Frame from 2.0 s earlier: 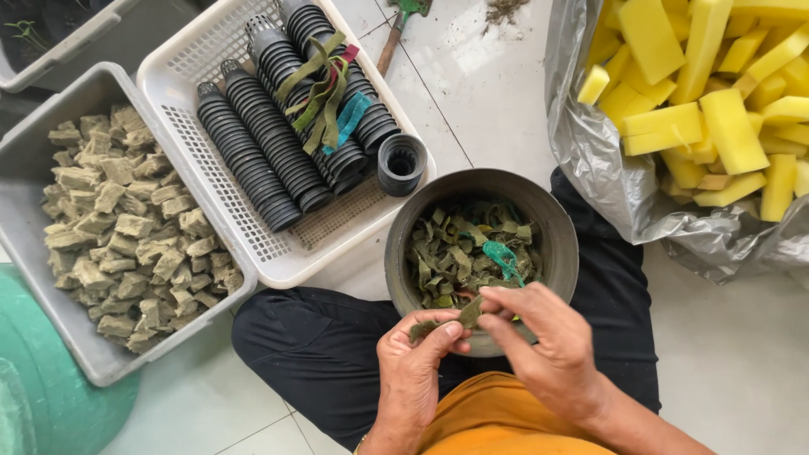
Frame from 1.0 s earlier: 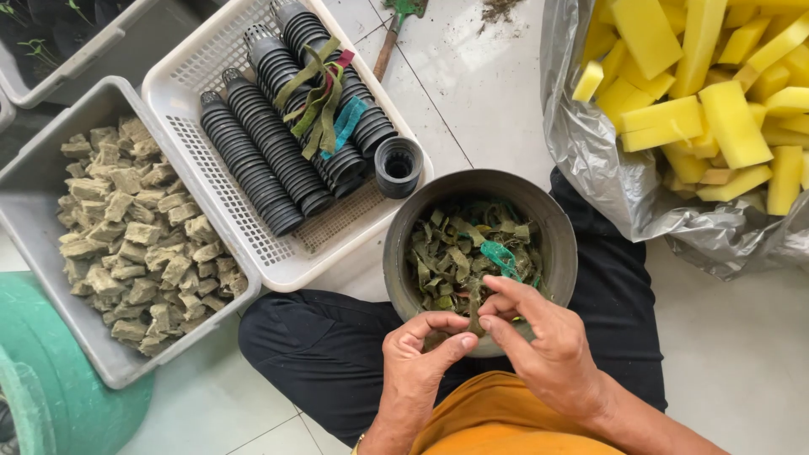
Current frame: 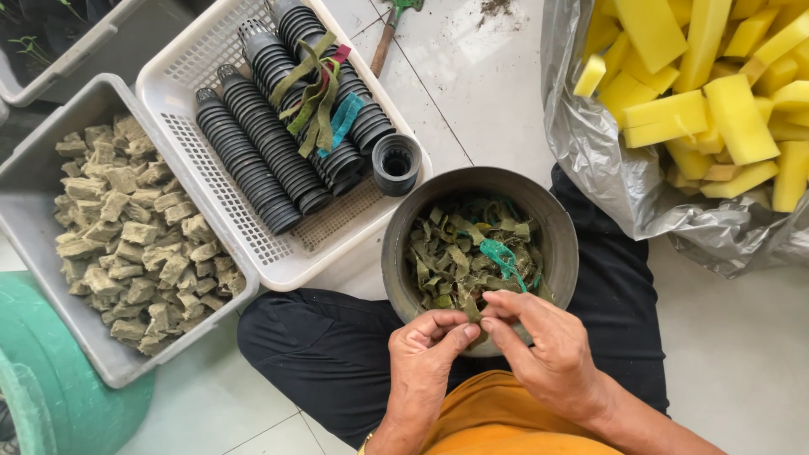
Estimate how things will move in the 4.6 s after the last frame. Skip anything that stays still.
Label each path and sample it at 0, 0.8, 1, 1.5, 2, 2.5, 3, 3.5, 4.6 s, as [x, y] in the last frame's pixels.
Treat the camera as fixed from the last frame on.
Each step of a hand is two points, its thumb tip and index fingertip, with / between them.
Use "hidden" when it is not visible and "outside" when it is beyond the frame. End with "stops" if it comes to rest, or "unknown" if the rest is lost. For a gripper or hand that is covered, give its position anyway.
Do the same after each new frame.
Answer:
olive green fabric strip: [473, 321] [475, 332] [481, 332] [480, 333] [475, 348] [482, 351] [489, 358] [489, 358] [474, 360]
left hand: [473, 332]/[469, 318] [465, 328]/[462, 318] [471, 328]/[473, 313] [473, 336]/[480, 315] [466, 349]/[471, 323] [474, 358]/[475, 326] [484, 355]/[490, 334] [483, 355]/[487, 332] [468, 359]/[475, 341]
right hand: [490, 322]/[495, 292] [523, 282]/[531, 266] [489, 319]/[496, 289] [502, 308]/[506, 280] [529, 277]/[531, 262] [528, 282]/[531, 267] [503, 304]/[503, 283] [500, 321]/[500, 295] [506, 315]/[502, 292]

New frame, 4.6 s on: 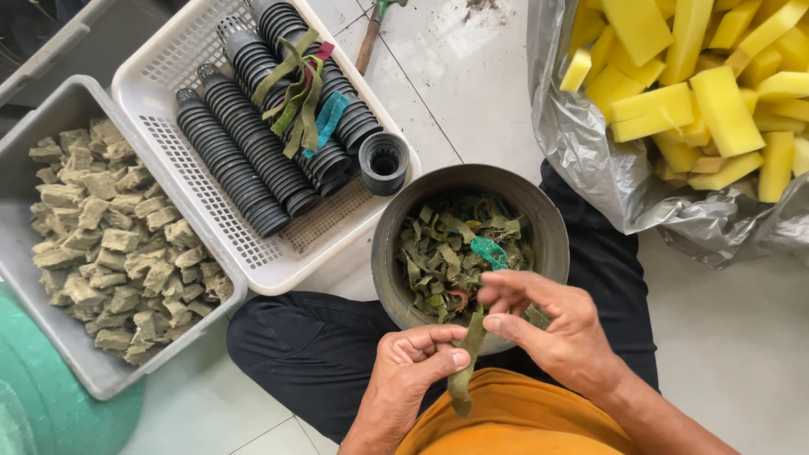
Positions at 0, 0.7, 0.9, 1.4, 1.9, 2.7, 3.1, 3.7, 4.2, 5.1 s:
olive green fabric strip: [465, 358] [465, 335] [461, 337] [466, 329] [470, 329] [488, 325] [489, 319] [454, 298] [453, 297] [222, 59]
left hand: [459, 357]/[466, 338] [457, 329]/[462, 313] [454, 329]/[458, 314] [461, 328]/[456, 312] [464, 331]/[459, 315] [477, 335]/[479, 306] [481, 352]/[485, 325] [429, 320]/[436, 279] [455, 305]/[462, 302] [230, 99]/[225, 88]
right hand: [496, 313]/[492, 290] [491, 326]/[484, 300] [526, 289]/[521, 272] [499, 316]/[496, 294] [495, 306]/[492, 284] [507, 306]/[498, 284] [542, 270]/[539, 257] [508, 308]/[502, 286] [527, 283]/[526, 265] [490, 309]/[480, 302]

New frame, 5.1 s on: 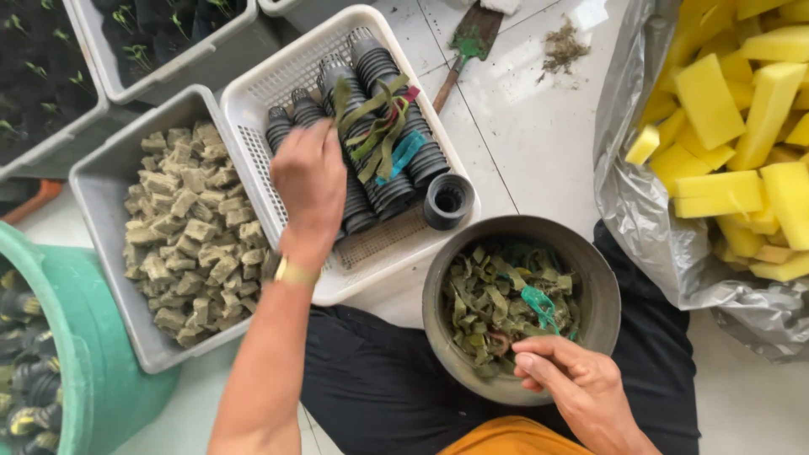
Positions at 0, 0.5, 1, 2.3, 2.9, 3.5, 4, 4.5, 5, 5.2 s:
olive green fabric strip: [339, 104] [382, 75] [376, 92] stops
teal fabric strip: [538, 303] [538, 303] [549, 308] [516, 340] [524, 367] [526, 351] [511, 341] [515, 348] [537, 347] [528, 348]
left hand: [333, 135]/[331, 125] [362, 86]/[354, 91] [480, 318]/[480, 306] [515, 335]/[525, 321] [515, 387]/[526, 386] [520, 394]/[534, 370] [504, 345]/[510, 346] [504, 348]/[512, 353] [511, 351]/[510, 348] [528, 359]/[523, 339]
right hand: [530, 364]/[520, 355] [593, 343]/[587, 325] [565, 334]/[564, 321] [568, 339]/[570, 319] [560, 311]/[553, 306] [534, 356]/[531, 361] [528, 364]/[532, 342] [547, 345]/[552, 332] [555, 332]/[547, 329] [545, 346]/[532, 340]

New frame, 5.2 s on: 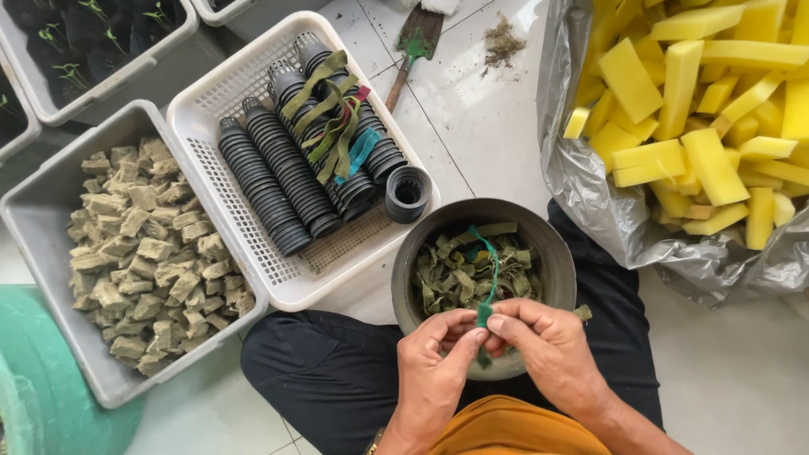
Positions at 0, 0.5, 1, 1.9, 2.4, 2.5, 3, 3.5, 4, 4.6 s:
teal fabric strip: [483, 324] [484, 331] [481, 343] [467, 309] [470, 318] [467, 316] [466, 324] [461, 322] [450, 328] [450, 320]
left hand: [484, 333]/[477, 315] [477, 337]/[478, 318] [474, 343]/[480, 331] [462, 315]/[475, 316] [458, 321]/[470, 321] [456, 319]/[466, 319] [471, 331]/[479, 329] [463, 330]/[471, 323] [448, 333]/[459, 326] [428, 320]/[439, 321]
right hand: [499, 319]/[487, 316] [497, 316]/[499, 302] [499, 327]/[492, 317] [486, 332]/[487, 317] [519, 304]/[515, 301] [496, 324]/[497, 308] [504, 312]/[504, 306] [491, 327]/[494, 316] [494, 323]/[494, 310] [483, 339]/[484, 315]

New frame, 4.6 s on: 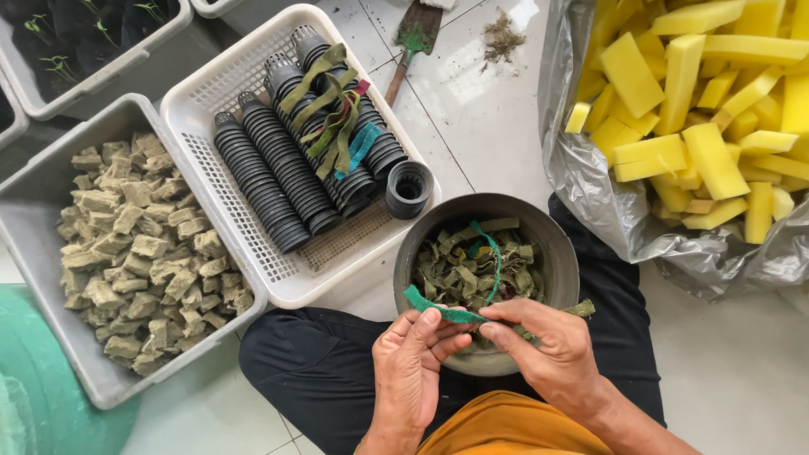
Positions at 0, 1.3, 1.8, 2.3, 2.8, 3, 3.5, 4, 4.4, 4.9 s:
teal fabric strip: [453, 313] [448, 317] [451, 321] [455, 322] [449, 324] [450, 332] [451, 332] [453, 327] [476, 327] [509, 337]
left hand: [431, 314]/[441, 315] [448, 318]/[459, 317] [464, 323]/[471, 325] [460, 320]/[474, 315] [454, 323]/[469, 314] [464, 335]/[477, 324] [470, 335]/[479, 323] [457, 327]/[469, 318] [469, 330]/[480, 320] [486, 342]/[491, 319]
right hand: [487, 333]/[487, 309] [494, 325]/[498, 310] [495, 326]/[501, 323] [502, 312]/[504, 308] [492, 328]/[496, 315] [500, 318]/[504, 316] [494, 321]/[499, 317] [506, 329]/[500, 315] [557, 307]/[552, 295] [530, 320]/[519, 315]

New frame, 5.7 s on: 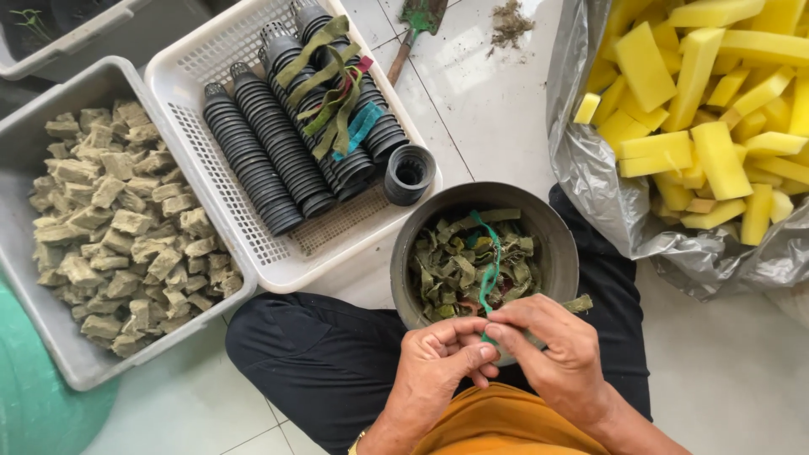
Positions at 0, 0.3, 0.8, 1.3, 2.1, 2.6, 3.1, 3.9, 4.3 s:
teal fabric strip: [487, 339] [481, 323] [490, 334] [479, 337] [488, 347] [484, 341] [485, 341] [485, 349] [486, 353]
left hand: [483, 345]/[488, 324] [472, 344]/[478, 323] [488, 348]/[490, 337] [478, 341]/[487, 327] [491, 358]/[501, 335] [485, 353]/[496, 332] [481, 347]/[495, 340] [481, 348]/[494, 333] [482, 354]/[493, 330]
right hand: [497, 331]/[500, 312] [541, 286]/[543, 283] [500, 326]/[500, 306] [493, 345]/[491, 322] [496, 335]/[496, 325] [496, 338]/[499, 322] [502, 340]/[502, 324] [501, 339]/[501, 325] [502, 332]/[506, 314]

